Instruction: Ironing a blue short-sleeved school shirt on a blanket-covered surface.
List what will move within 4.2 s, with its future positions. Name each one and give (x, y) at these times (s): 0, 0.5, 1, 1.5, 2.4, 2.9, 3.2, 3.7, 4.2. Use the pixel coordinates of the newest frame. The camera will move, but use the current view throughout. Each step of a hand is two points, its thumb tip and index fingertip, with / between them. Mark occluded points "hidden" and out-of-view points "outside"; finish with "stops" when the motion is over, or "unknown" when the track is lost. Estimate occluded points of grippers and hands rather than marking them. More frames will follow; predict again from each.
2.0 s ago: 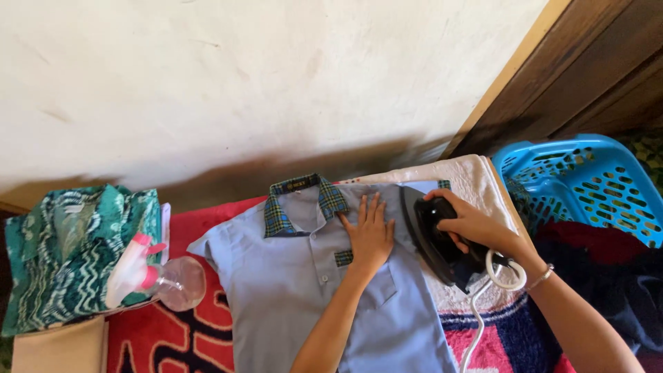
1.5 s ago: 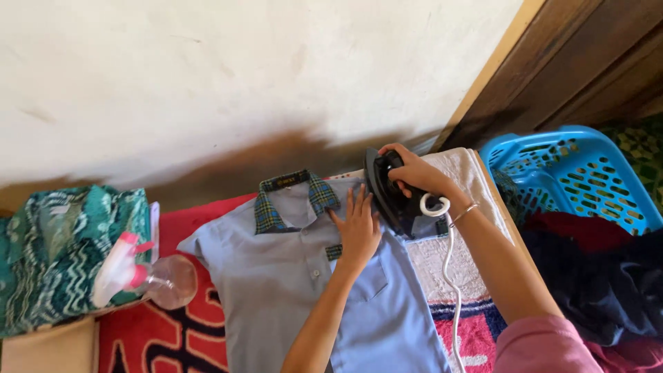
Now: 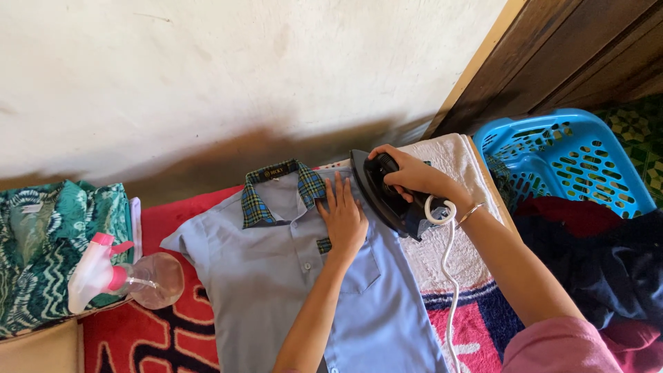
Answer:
black iron with white cord: (388, 195) (389, 190) (402, 186) (448, 185) (365, 247) (356, 225) (371, 266) (377, 278) (356, 227)
left hand: (357, 203)/(346, 181) (357, 203)/(344, 181) (360, 202)/(353, 180) (336, 193)/(332, 173) (300, 196)/(300, 181) (308, 192)/(303, 180) (306, 189)/(302, 178) (340, 168)/(337, 163) (330, 167)/(336, 162)
right hand: (387, 183)/(371, 159) (379, 178)/(369, 154) (396, 172)/(386, 145) (446, 168)/(448, 140) (358, 231)/(353, 208) (346, 206)/(343, 186) (363, 251)/(359, 227) (369, 259)/(365, 235) (349, 203)/(351, 185)

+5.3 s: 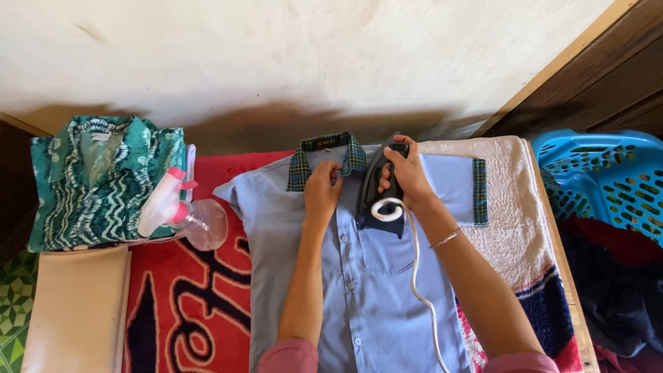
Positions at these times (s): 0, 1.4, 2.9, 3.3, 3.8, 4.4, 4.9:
black iron with white cord: (382, 189) (366, 149) (364, 160) (366, 178) (372, 150) (389, 184) (405, 223)
left hand: (340, 178)/(338, 168) (306, 170)/(294, 168) (315, 166)/(306, 154) (323, 168)/(322, 165) stops
right hand: (387, 149)/(395, 139) (370, 105)/(379, 98) (362, 119)/(370, 109) (363, 138)/(370, 127) (365, 112)/(371, 102) (380, 155)/(379, 141) (402, 198)/(403, 183)

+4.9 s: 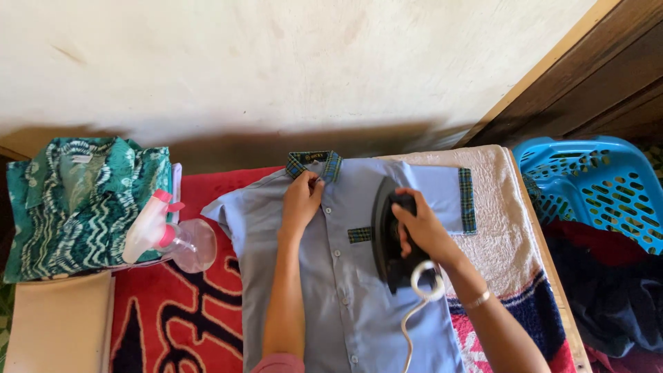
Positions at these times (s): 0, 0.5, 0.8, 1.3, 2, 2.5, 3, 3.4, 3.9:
black iron with white cord: (398, 234) (399, 214) (401, 222) (394, 220) (315, 275) (301, 286) (297, 230) stops
clear spray bottle with pink and white trigger: (174, 237) (174, 237) (180, 228) (140, 266) (112, 308) stops
left hand: (320, 181)/(315, 181) (270, 200)/(262, 193) (218, 248)/(180, 262) (171, 253)/(141, 256) (259, 200)/(248, 192) (289, 167)/(287, 148) (246, 164)/(240, 160) (230, 221)/(226, 216) (245, 219)/(239, 218)
right hand: (395, 210)/(395, 196) (392, 182)/(394, 169) (394, 193)/(395, 177) (390, 198)/(388, 173) (309, 255)/(304, 223) (297, 259)/(305, 230) (290, 198)/(296, 178) (290, 196)/(294, 177) (287, 197)/(289, 179)

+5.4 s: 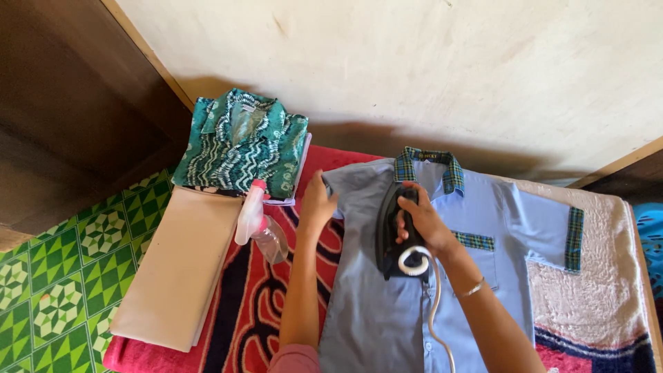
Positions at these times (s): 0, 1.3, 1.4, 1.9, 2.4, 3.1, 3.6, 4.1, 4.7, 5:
black iron with white cord: (400, 230) (391, 221) (391, 234) (378, 202) (375, 254) (369, 185) (372, 182) (392, 207) (377, 214) (369, 209)
left hand: (337, 191)/(319, 171) (311, 190)/(313, 164) (311, 189)/(306, 159) (310, 203)/(304, 166) (323, 195)/(315, 179) (322, 189)/(316, 175) (314, 183)/(317, 163) (309, 205)/(299, 159) (309, 201)/(300, 165) (311, 205)/(301, 164)
right hand: (400, 200)/(401, 185) (388, 191)/(385, 179) (386, 207)/(383, 194) (372, 169)/(371, 158) (367, 228)/(363, 213) (363, 150)/(365, 141) (364, 149)/(364, 140) (388, 178)/(389, 168) (367, 184)/(361, 175) (359, 180)/(356, 170)

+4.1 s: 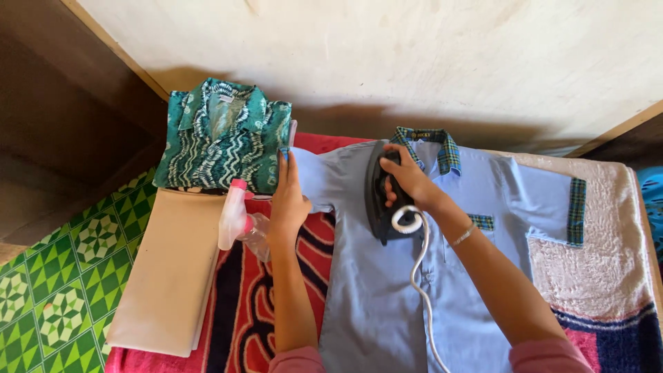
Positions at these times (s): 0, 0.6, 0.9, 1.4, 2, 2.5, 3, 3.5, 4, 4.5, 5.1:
black iron with white cord: (388, 192) (373, 200) (365, 195) (363, 189) (354, 192) (371, 202) (335, 171) (334, 170) (321, 174) (311, 170) (319, 170)
left hand: (301, 196)/(286, 149) (301, 192)/(288, 155) (304, 196)/(289, 154) (305, 194)/(287, 157) (307, 197)/(290, 158) (308, 195)/(288, 160) (300, 196)/(289, 161) (302, 202)/(290, 158) (295, 192)/(285, 161) (296, 205)/(296, 199) (296, 204)/(299, 195)
right hand: (382, 161)/(383, 151) (360, 170)/(353, 161) (352, 166)/(348, 156) (347, 160)/(345, 150) (336, 163)/(328, 159) (352, 176)/(344, 167) (314, 143)/(314, 135) (314, 136)/(315, 130) (303, 133)/(306, 131) (299, 128)/(298, 130) (306, 124)/(306, 125)

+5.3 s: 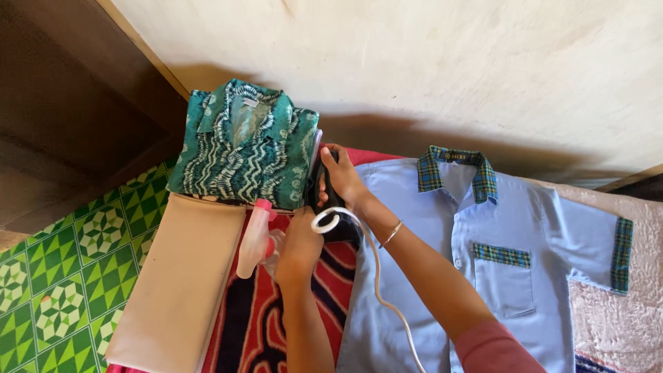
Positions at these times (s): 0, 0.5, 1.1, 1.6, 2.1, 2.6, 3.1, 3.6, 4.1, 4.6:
black iron with white cord: (331, 197) (323, 198) (397, 246) (428, 287) outside outside outside outside outside outside
blue school shirt with plaid trim: (457, 270) (457, 270) (457, 270) (457, 270) (457, 270) (457, 270) (452, 333) (455, 333) (474, 332) (467, 334)
left hand: (311, 225)/(314, 219) (316, 223)/(318, 218) (337, 207)/(329, 196) (346, 202)/(336, 182) (339, 201)/(336, 187) (327, 249)/(319, 249) (326, 233)/(338, 227) (336, 236)/(335, 212) (410, 258)/(411, 228) (439, 325)/(454, 292)
right hand: (323, 149)/(323, 149) (316, 143)/(319, 140) (381, 174)/(379, 167) (396, 207)/(395, 198) (380, 255)/(376, 241) (616, 327)/(611, 283) outside outside outside (509, 272)/(512, 228)

